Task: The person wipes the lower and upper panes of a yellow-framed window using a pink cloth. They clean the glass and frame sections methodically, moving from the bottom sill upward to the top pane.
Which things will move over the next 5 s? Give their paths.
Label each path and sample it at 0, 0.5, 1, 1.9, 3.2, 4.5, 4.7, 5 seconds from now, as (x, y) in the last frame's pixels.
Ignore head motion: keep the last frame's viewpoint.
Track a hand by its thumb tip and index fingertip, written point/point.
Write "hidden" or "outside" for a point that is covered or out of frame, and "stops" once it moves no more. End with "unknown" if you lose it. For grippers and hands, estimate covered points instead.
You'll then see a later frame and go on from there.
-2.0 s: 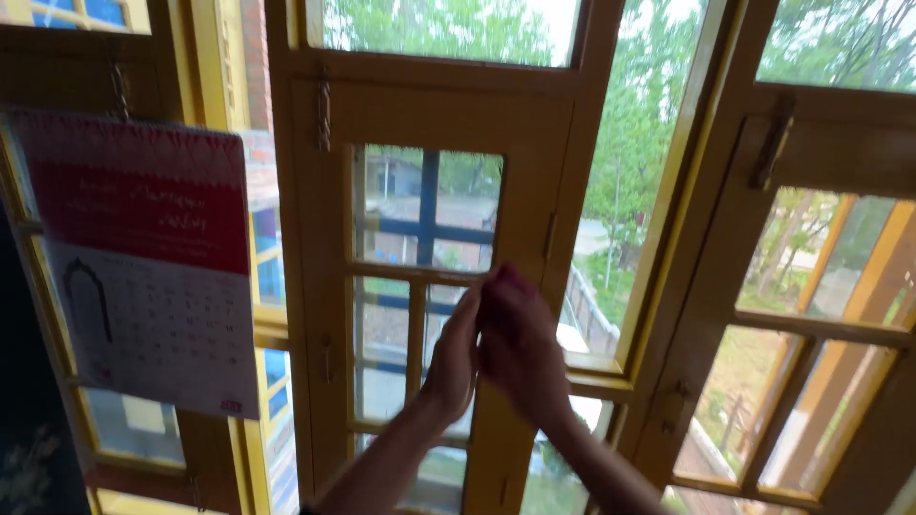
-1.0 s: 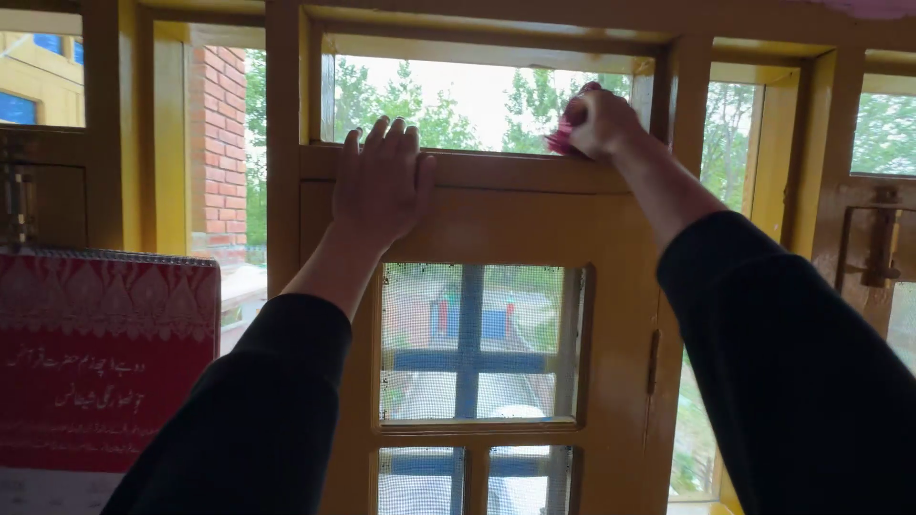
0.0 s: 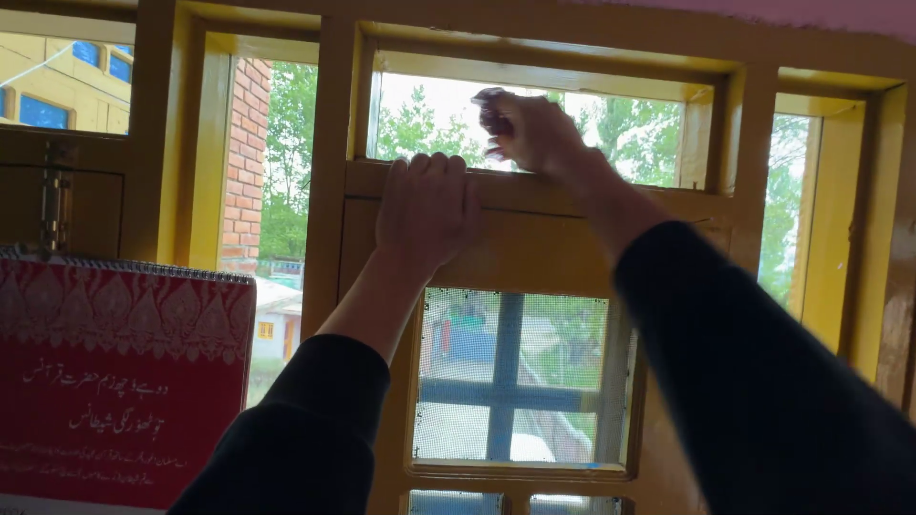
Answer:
pink cloth: (497, 120) (499, 94) (550, 103) (627, 158) (695, 261) (887, 204) (843, 202) (697, 242)
left hand: (470, 180)/(457, 184) (471, 181)/(458, 188) (467, 181)/(452, 186) (461, 183)/(446, 188) (453, 187)/(440, 178) (702, 269)/(724, 243) (664, 237)/(689, 189) (656, 273)/(679, 216)
right hand: (503, 138)/(482, 105) (500, 126)/(488, 116) (528, 133)/(539, 108) (625, 173)/(614, 175) (675, 301)/(681, 287) (841, 276)/(838, 218) (784, 261)/(789, 220) (672, 279)/(676, 240)

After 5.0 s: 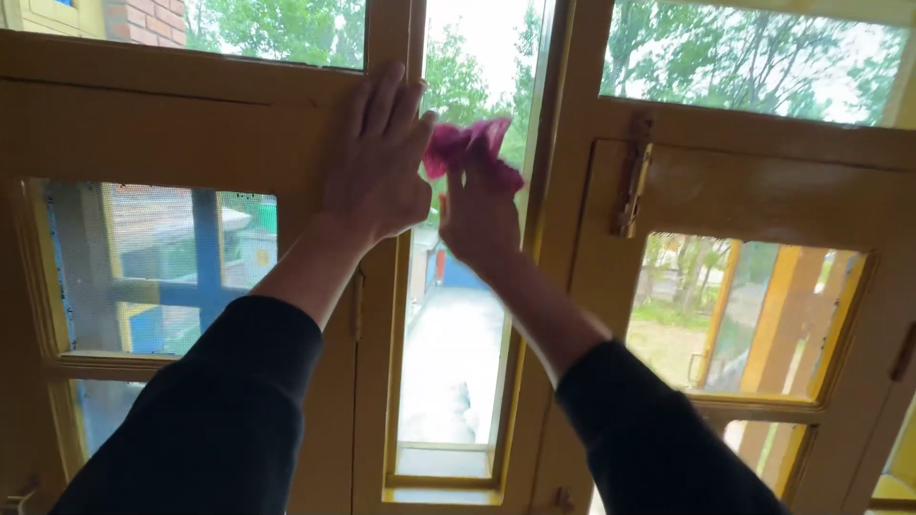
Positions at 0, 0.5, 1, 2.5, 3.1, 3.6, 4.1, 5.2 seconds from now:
pink cloth: (474, 149) (497, 150) (537, 175) (539, 150) (516, 217) (524, 271) (528, 372) (540, 406)
left hand: (410, 179)/(433, 117) (426, 189)/(458, 126) (493, 167)/(491, 153) (486, 189)/(487, 120) (458, 259)/(475, 212) (465, 299)/(477, 250) (455, 320)/(470, 273) (452, 386)/(469, 335)
right hand: (454, 189)/(448, 146) (467, 195)/(464, 133) (512, 219)/(499, 154) (473, 183)/(491, 129) (456, 253)/(476, 204) (479, 306)/(476, 258) (477, 408)/(498, 358) (477, 435)/(504, 401)

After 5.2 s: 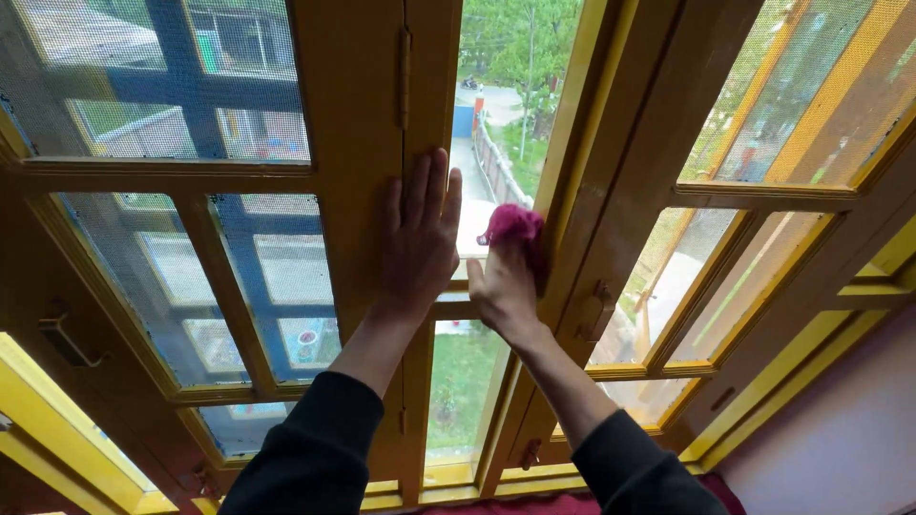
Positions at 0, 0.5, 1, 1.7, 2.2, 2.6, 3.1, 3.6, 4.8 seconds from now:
pink cloth: (517, 235) (503, 262) (495, 292) (473, 285) (492, 289) (510, 269) (507, 263) (487, 269) (639, 287)
left hand: (443, 217)/(457, 168) (444, 219)/(464, 179) (439, 220)/(465, 186) (437, 221)/(463, 192) (448, 224)/(461, 200) (446, 278)/(450, 255) (452, 269)/(444, 264) stops
right hand: (463, 260)/(484, 234) (494, 301)/(492, 281) (479, 328)/(483, 316) (441, 326)/(442, 299) (472, 316)/(472, 303) (493, 296)/(495, 291) (487, 290)/(491, 283) (456, 307)/(455, 294) (604, 294)/(628, 285)

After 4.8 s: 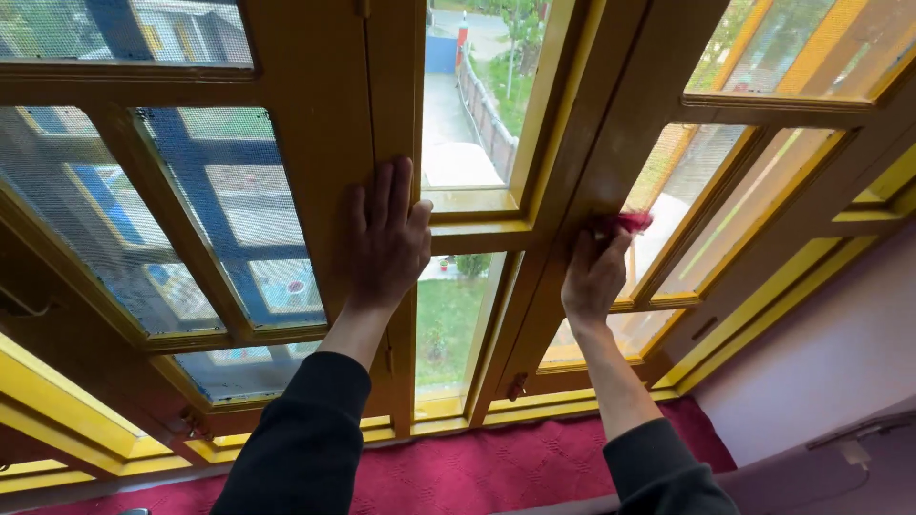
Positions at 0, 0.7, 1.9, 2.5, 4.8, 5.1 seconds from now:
pink cloth: (620, 225) (606, 296) (656, 99) outside hidden outside
left hand: (428, 209)/(424, 203) (431, 212)/(427, 205) (589, 115)/(643, 41) (613, 112)/(643, 41) (602, 99)/(639, 30) (604, 98)/(642, 26)
right hand: (585, 232)/(609, 223) (603, 293)/(606, 292) (615, 131)/(620, 90) (718, 3)/outside unknown

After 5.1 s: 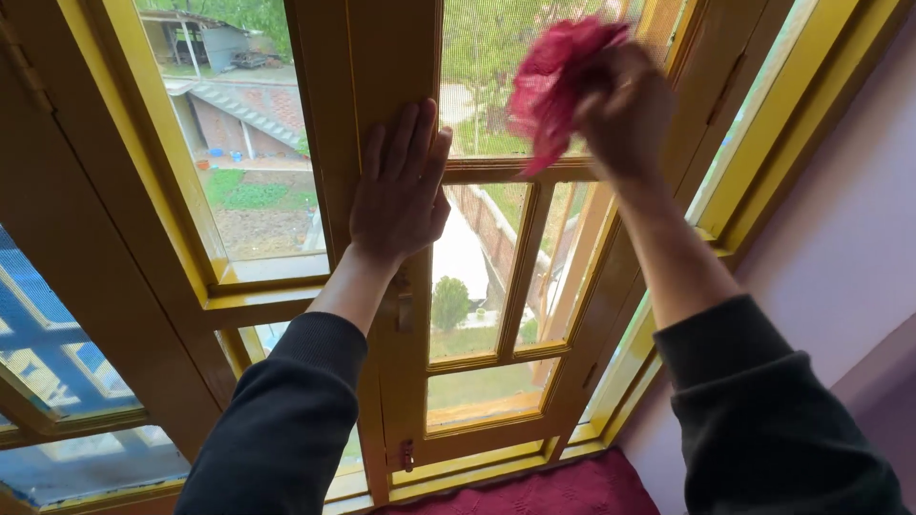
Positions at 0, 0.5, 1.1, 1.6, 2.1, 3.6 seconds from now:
pink cloth: (563, 83) (591, 144) (484, 280) (489, 265) (492, 238) (589, 391)
right hand: (602, 88)/(580, 76) (595, 169)/(594, 141) (484, 307)/(483, 309) (452, 297)/(459, 248) (451, 275)/(463, 222) (539, 393)/(554, 368)

